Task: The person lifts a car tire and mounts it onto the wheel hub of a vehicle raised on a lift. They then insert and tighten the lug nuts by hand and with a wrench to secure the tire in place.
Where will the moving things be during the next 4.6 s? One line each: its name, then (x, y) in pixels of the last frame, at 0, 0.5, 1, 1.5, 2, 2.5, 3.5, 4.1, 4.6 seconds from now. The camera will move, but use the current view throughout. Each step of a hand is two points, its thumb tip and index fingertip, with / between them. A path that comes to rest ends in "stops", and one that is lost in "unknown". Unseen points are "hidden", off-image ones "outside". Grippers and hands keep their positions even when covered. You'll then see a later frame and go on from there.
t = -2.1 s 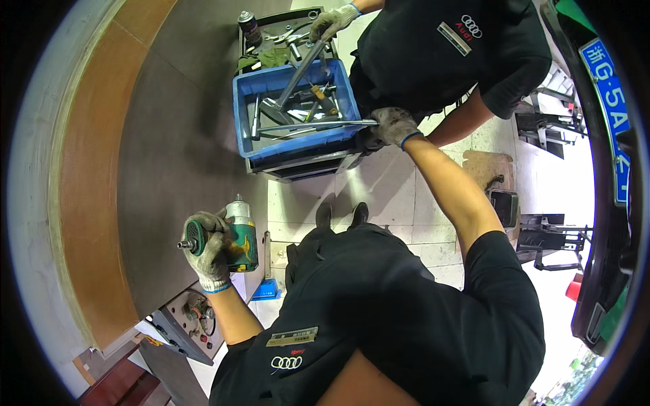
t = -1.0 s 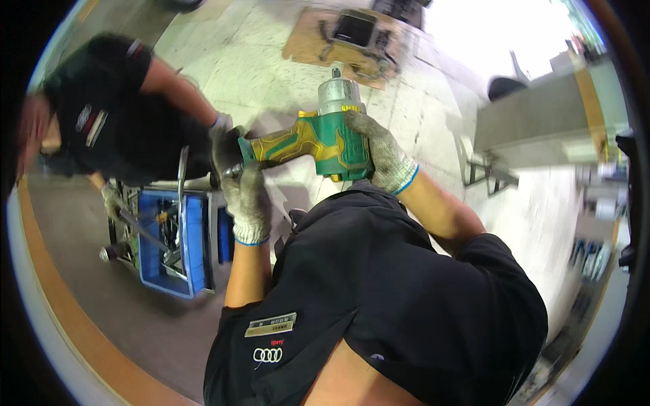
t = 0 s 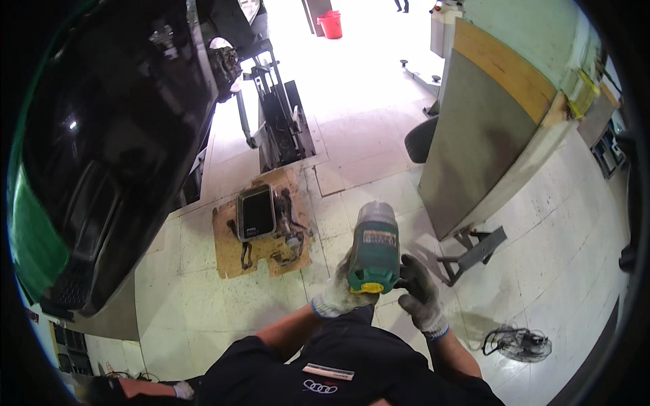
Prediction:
green and yellow impact wrench: (374, 249) (423, 119) (371, 44) (337, 24) (270, 22) (255, 26) hidden hidden hidden
car wheel with black tire: (422, 140) (422, 140) (422, 140) (422, 140) (422, 140) (422, 140) (422, 140) (422, 140) (439, 152)
chrome lug socket: hidden hidden (294, 86) (252, 46) (247, 53) (247, 53) hidden hidden hidden
dark lug bolt: hidden hidden hidden hidden hidden hidden (326, 86) (415, 100) hidden
left hand: (376, 296)/(374, 247) (401, 133)/(404, 98) (303, 80)/(298, 84) (256, 43)/(247, 47) (251, 46)/(241, 57) (269, 71)/(264, 77) (323, 82)/(324, 88) (407, 98)/(414, 103) (464, 138)/(475, 141)
right hand: (395, 297)/(404, 257) (397, 131)/(411, 112) (366, 61)/(365, 65) (336, 34)/(334, 39) (276, 27)/(270, 25) (255, 30)/(253, 32) (272, 48)/(267, 48) (307, 84)/(306, 87) (348, 78)/(347, 82)

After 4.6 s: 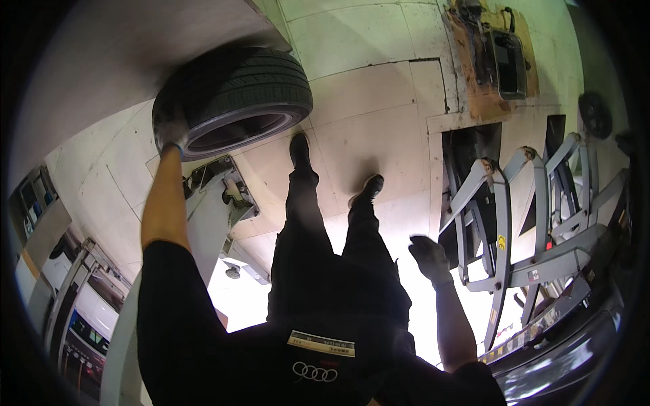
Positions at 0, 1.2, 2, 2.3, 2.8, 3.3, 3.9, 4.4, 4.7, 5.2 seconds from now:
car wheel with black tire: (234, 104) (407, 63) (450, 63) (446, 69) (487, 55) hidden hidden hidden hidden hidden
left hand: (177, 104)/(160, 110) (363, 81)/(346, 51) (400, 49)/(401, 46) (379, 54)/(385, 56) (390, 62)/(392, 48) unknown
right hand: (414, 248)/(414, 241) (463, 53)/(460, 65) (500, 111)/(505, 102) (448, 116)/(442, 113) (479, 128)/(479, 122) (617, 211)/(623, 200) unknown

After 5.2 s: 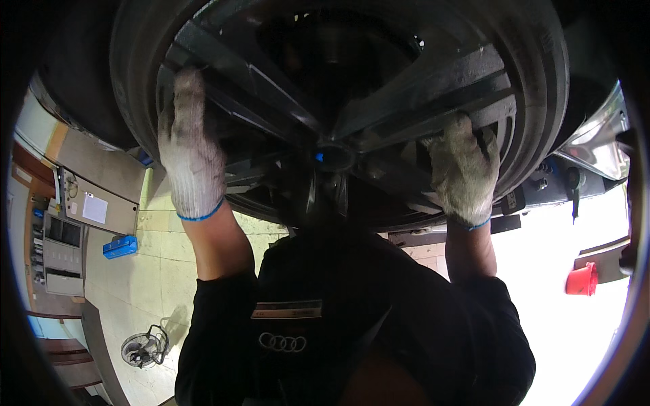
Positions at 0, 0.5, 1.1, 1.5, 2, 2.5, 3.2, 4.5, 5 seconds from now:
car wheel with black tire: (335, 120) (327, 100) (331, 96) (337, 115) (327, 109) (333, 121) (340, 114) (359, 102) (349, 106)
left hand: (211, 99)/(190, 65) (186, 144)/(185, 92) (201, 193)/(197, 184) (279, 203)/(256, 187) (263, 193)/(256, 181) (285, 191)/(255, 183) (299, 190)/(262, 187) (259, 167)/(242, 162) (253, 172)/(249, 167)
right hand: (441, 138)/(439, 118) (455, 148)/(445, 130) (443, 161)/(444, 136) (454, 181)/(452, 167) (532, 80)/(559, 50) (547, 104)/(586, 84) (560, 109)/(586, 95) unknown

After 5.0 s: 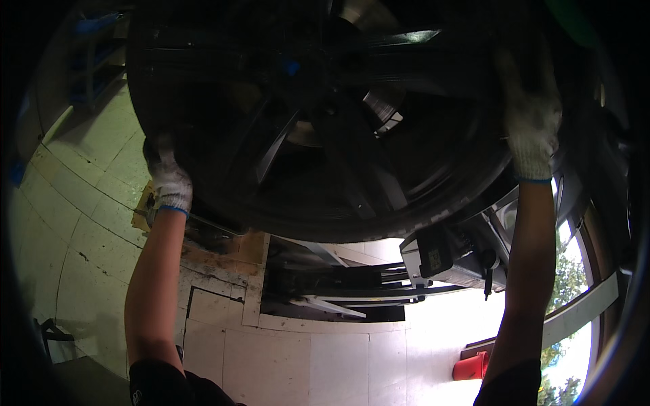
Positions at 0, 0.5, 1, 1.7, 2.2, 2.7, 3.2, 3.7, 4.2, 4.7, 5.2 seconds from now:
car wheel with black tire: (325, 86) (315, 87) (307, 81) (296, 76) (322, 95) (346, 113) (338, 112) (347, 114) (312, 101) (308, 107) (309, 110)
left hand: (164, 135)/(160, 137) (164, 130)/(155, 127) (165, 134)/(154, 129) (175, 136)/(152, 133) (224, 186)/(220, 168) (248, 197)/(243, 170) (249, 190)/(254, 157) (261, 193)/(258, 161) (273, 204)/(253, 145) (262, 199)/(238, 138) (256, 197)/(232, 130)
right hand: (521, 77)/(531, 40) (519, 84)/(531, 56) (510, 73)/(542, 59) (516, 120)/(531, 91) (511, 143)/(543, 107) (550, 145)/(578, 130) (549, 140)/(578, 128) (544, 141)/(568, 121) (526, 120)/(558, 97) (331, 152)/(365, 119) (327, 156)/(362, 126)

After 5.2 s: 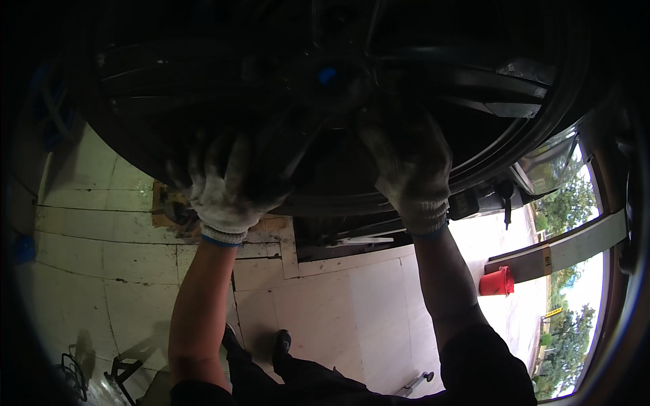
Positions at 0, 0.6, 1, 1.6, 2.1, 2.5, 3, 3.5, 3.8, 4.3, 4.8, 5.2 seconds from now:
car wheel with black tire: (327, 86) (319, 79) (282, 78) (281, 54) (255, 67) (262, 64) (260, 62) (260, 66) (262, 65) (243, 64) (260, 63) (291, 60)
chrome lug socket: hidden hidden hidden (486, 189) (471, 170) (471, 173) (470, 177) (470, 180) (470, 182) (485, 191) (478, 205) (386, 118)
dark lug bolt: (363, 112) (329, 118) hidden hidden hidden hidden hidden hidden hidden hidden hidden hidden
dark lug bolt: hidden hidden hidden hidden hidden hidden hidden hidden (468, 177) (487, 182) (480, 199) (380, 94)
left hand: (293, 192)/(246, 132) (293, 186)/(247, 130) (258, 170)/(270, 139) (227, 164)/(236, 134) (201, 168)/(212, 148) (205, 168)/(216, 147) (208, 162)/(215, 145) (211, 160)/(214, 145) (212, 161)/(217, 147) (202, 159)/(202, 140) (248, 179)/(261, 153) (308, 190)/(311, 179)
right hand: (360, 136)/(394, 101) (322, 115)/(398, 86) (379, 115)/(417, 117) (485, 194)/(490, 192) (476, 167)/(474, 161) (470, 162)/(468, 159) (468, 163)/(464, 158) (469, 180)/(469, 170) (472, 181)/(473, 177) (485, 196)/(484, 190) (479, 218)/(475, 196) (369, 135)/(411, 127)

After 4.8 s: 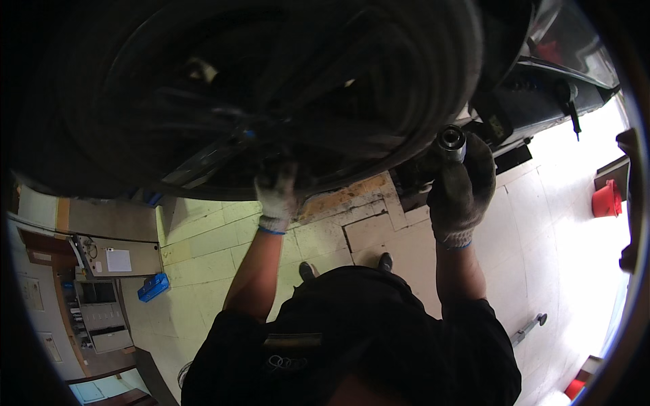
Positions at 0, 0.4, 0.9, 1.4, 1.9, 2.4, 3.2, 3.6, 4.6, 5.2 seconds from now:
car wheel with black tire: (254, 101) (262, 96) (262, 91) (263, 92) (268, 91) (268, 94) (273, 92) (275, 93) (271, 83) (273, 86)
chrome lug socket: (451, 143) (302, 126) (310, 105) (324, 100) (320, 102) (324, 97) (318, 113) (316, 120) hidden hidden
dark lug bolt: (451, 136) (287, 115) hidden hidden hidden hidden hidden hidden hidden hidden
left hand: (291, 176)/(288, 157) (319, 173)/(320, 164) (322, 174)/(326, 168) (326, 176)/(329, 170) (329, 173)/(334, 164) (328, 174)/(333, 167) (332, 171)/(336, 168) (332, 172)/(334, 172) (333, 171)/(338, 163) (335, 172)/(339, 164)
right hand: (447, 159)/(452, 132) (299, 142)/(316, 124) (301, 112)/(318, 96) (309, 109)/(335, 113) (309, 113)/(326, 102) (306, 109)/(324, 100) (305, 116)/(311, 101) (319, 117)/(325, 99) (315, 121)/(333, 106) (296, 100)/(321, 112)

